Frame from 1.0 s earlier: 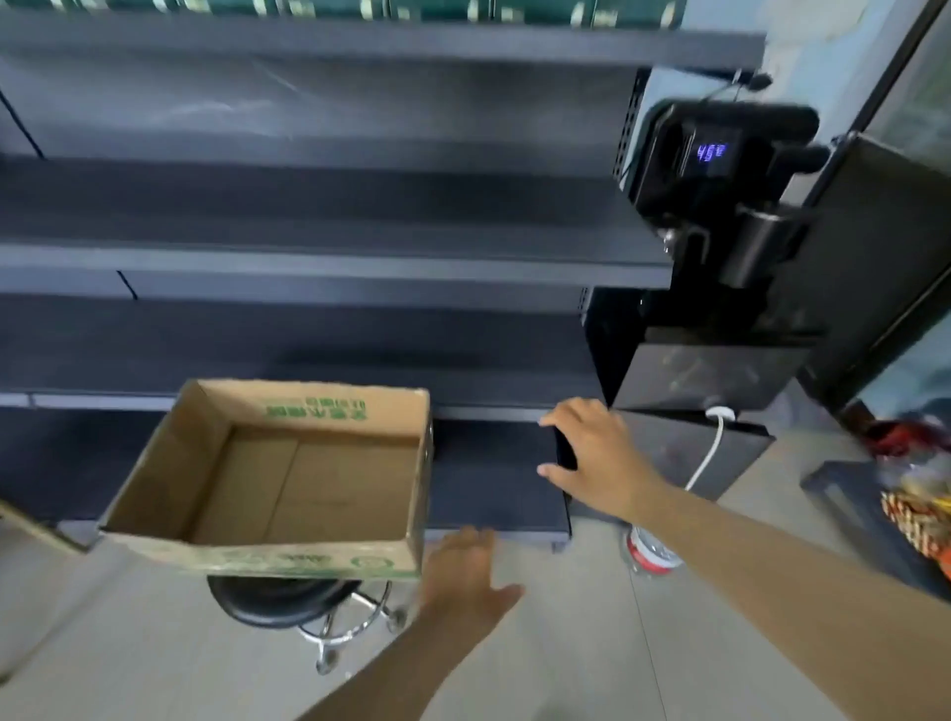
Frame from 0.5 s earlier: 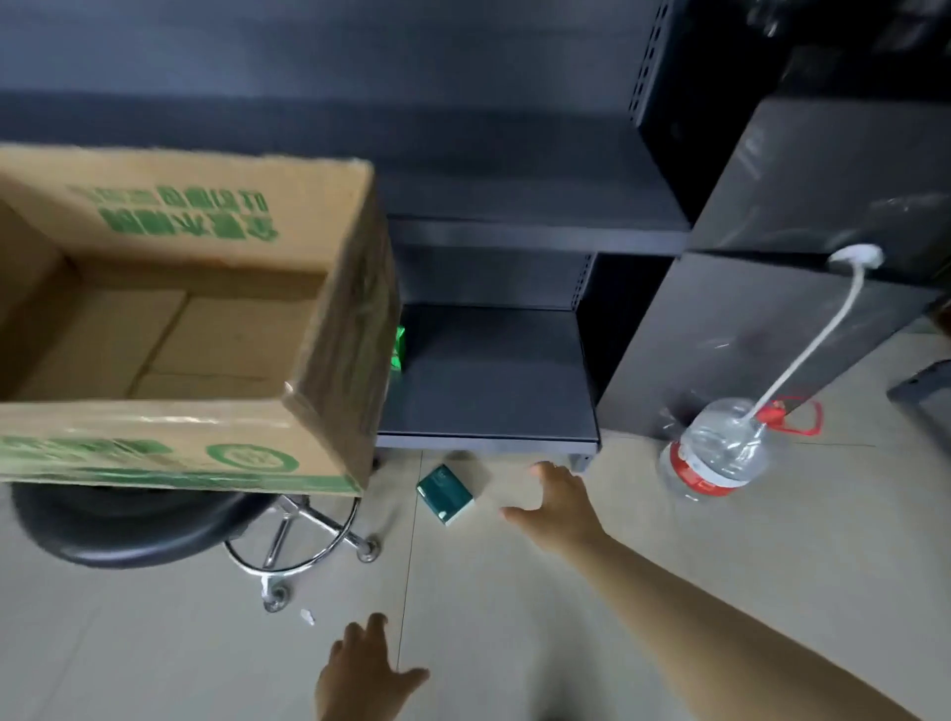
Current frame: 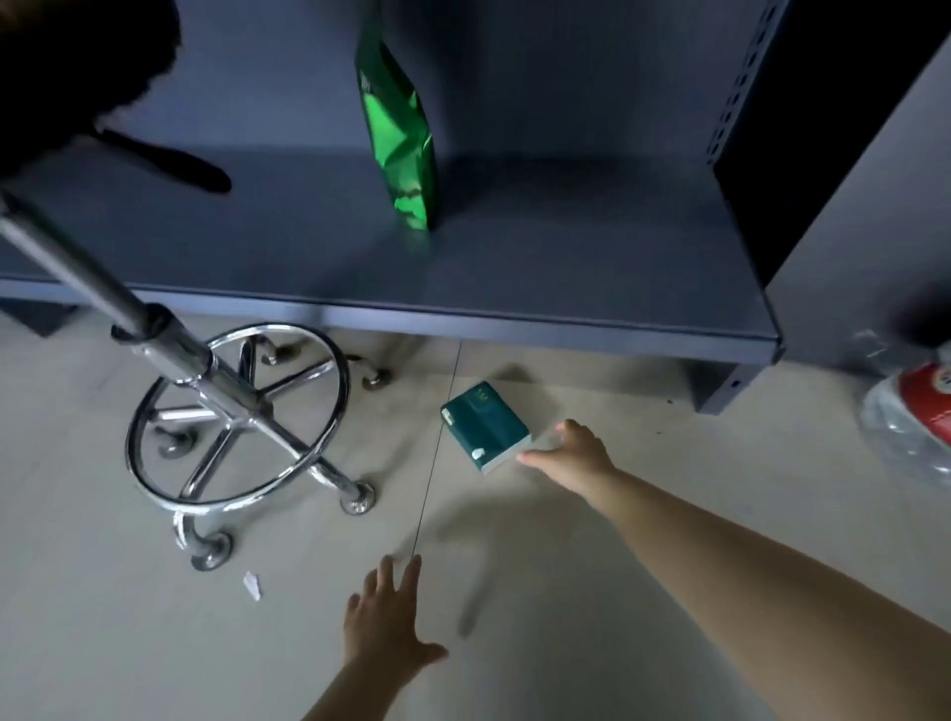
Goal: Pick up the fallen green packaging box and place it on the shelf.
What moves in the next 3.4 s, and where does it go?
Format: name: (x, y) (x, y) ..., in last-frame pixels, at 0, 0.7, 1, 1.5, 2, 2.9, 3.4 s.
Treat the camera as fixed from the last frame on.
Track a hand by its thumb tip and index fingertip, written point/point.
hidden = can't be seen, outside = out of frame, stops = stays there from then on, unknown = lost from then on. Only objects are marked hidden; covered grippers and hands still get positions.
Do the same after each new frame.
dark green packaging box: (484, 425) (483, 436) (518, 436) hidden hidden hidden hidden
left hand: (456, 636)/(417, 534) (438, 653)/(415, 547) (478, 587)/(425, 514) unknown
right hand: (517, 452)/(554, 431) (501, 459)/(520, 426) (565, 450)/(548, 412) unknown

